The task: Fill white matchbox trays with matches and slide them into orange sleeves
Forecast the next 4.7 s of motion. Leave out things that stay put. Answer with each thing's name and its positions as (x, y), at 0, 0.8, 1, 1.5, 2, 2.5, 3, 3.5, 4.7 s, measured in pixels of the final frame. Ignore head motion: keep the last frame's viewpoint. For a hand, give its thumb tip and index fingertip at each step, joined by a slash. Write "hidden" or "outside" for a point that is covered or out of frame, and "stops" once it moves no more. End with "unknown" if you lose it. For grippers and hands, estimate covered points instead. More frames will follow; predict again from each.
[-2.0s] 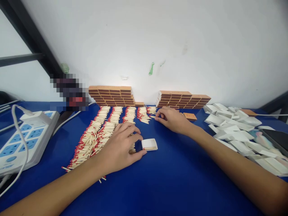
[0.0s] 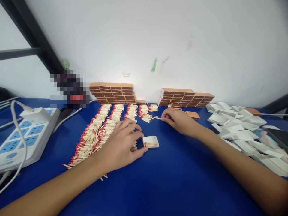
small bunch of red-tipped matches: (157, 118) (161, 123) (160, 123) (148, 139) hidden hidden hidden hidden hidden
small bunch of red-tipped matches: hidden hidden hidden hidden (145, 121) (145, 123) (145, 123) (147, 136) hidden
right hand: (163, 118)/(164, 120) (166, 121)/(168, 123) (164, 121)/(164, 122) (153, 135)/(155, 138) (148, 122)/(150, 123) (149, 123)/(150, 125) (149, 123)/(150, 124) (152, 133)/(154, 136) (150, 125)/(148, 125)

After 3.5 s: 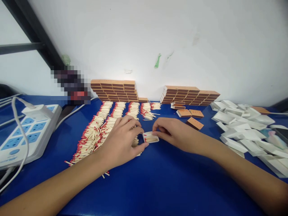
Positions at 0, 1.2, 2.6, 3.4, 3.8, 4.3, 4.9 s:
small bunch of red-tipped matches: hidden hidden (148, 116) (148, 118) (149, 121) (150, 136) hidden
right hand: (154, 131)/(156, 134) (153, 123)/(150, 123) (151, 119)/(149, 117) (151, 119)/(148, 117) (153, 121)/(153, 123) (153, 133)/(152, 136) (152, 118)/(153, 119)

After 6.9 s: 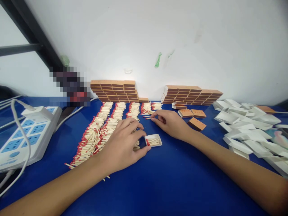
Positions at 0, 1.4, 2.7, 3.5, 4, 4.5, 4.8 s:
small bunch of red-tipped matches: hidden hidden hidden (144, 117) (144, 117) (146, 120) (153, 124)
right hand: (153, 119)/(152, 120) (156, 116)/(158, 118) (153, 119)/(153, 120) (150, 118)/(151, 121) (149, 118)/(148, 117) (149, 119)/(151, 120) (156, 124)/(159, 126)

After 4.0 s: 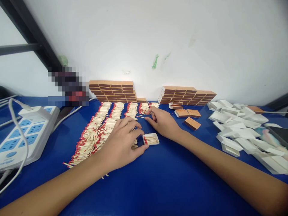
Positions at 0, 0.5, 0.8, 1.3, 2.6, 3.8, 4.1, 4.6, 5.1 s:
small bunch of red-tipped matches: (142, 116) (144, 119) (150, 124) hidden hidden hidden hidden hidden hidden
small bunch of red-tipped matches: hidden hidden hidden hidden hidden (154, 113) (154, 113) (153, 115) (151, 124)
right hand: (147, 118)/(146, 116) (147, 119)/(148, 120) (153, 123)/(156, 125) (152, 117)/(150, 117) (152, 119)/(154, 121) (158, 112)/(158, 113) (161, 111)/(162, 114) (158, 116)/(159, 117) (156, 123)/(158, 126)

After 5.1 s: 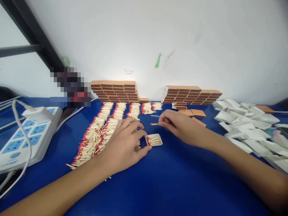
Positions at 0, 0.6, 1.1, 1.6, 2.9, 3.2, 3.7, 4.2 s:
small bunch of red-tipped matches: hidden (151, 118) (149, 117) (149, 118) (152, 140) (153, 141) (153, 141) hidden
right hand: (160, 124)/(162, 126) (156, 117)/(158, 119) (153, 116)/(152, 117) (155, 117)/(155, 119) (154, 138)/(149, 142) (155, 138)/(149, 141) (155, 139)/(155, 140) (157, 138)/(161, 141)

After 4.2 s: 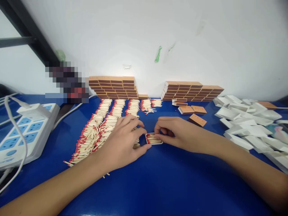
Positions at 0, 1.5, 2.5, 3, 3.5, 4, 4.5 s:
small bunch of red-tipped matches: hidden (150, 111) (151, 117) (152, 119) (154, 118) (154, 118) (153, 133)
right hand: (155, 136)/(160, 138) (155, 123)/(153, 123) (154, 117)/(151, 118) (153, 118)/(152, 118) (160, 117)/(161, 119) (161, 115)/(162, 118) (162, 130)/(163, 133)

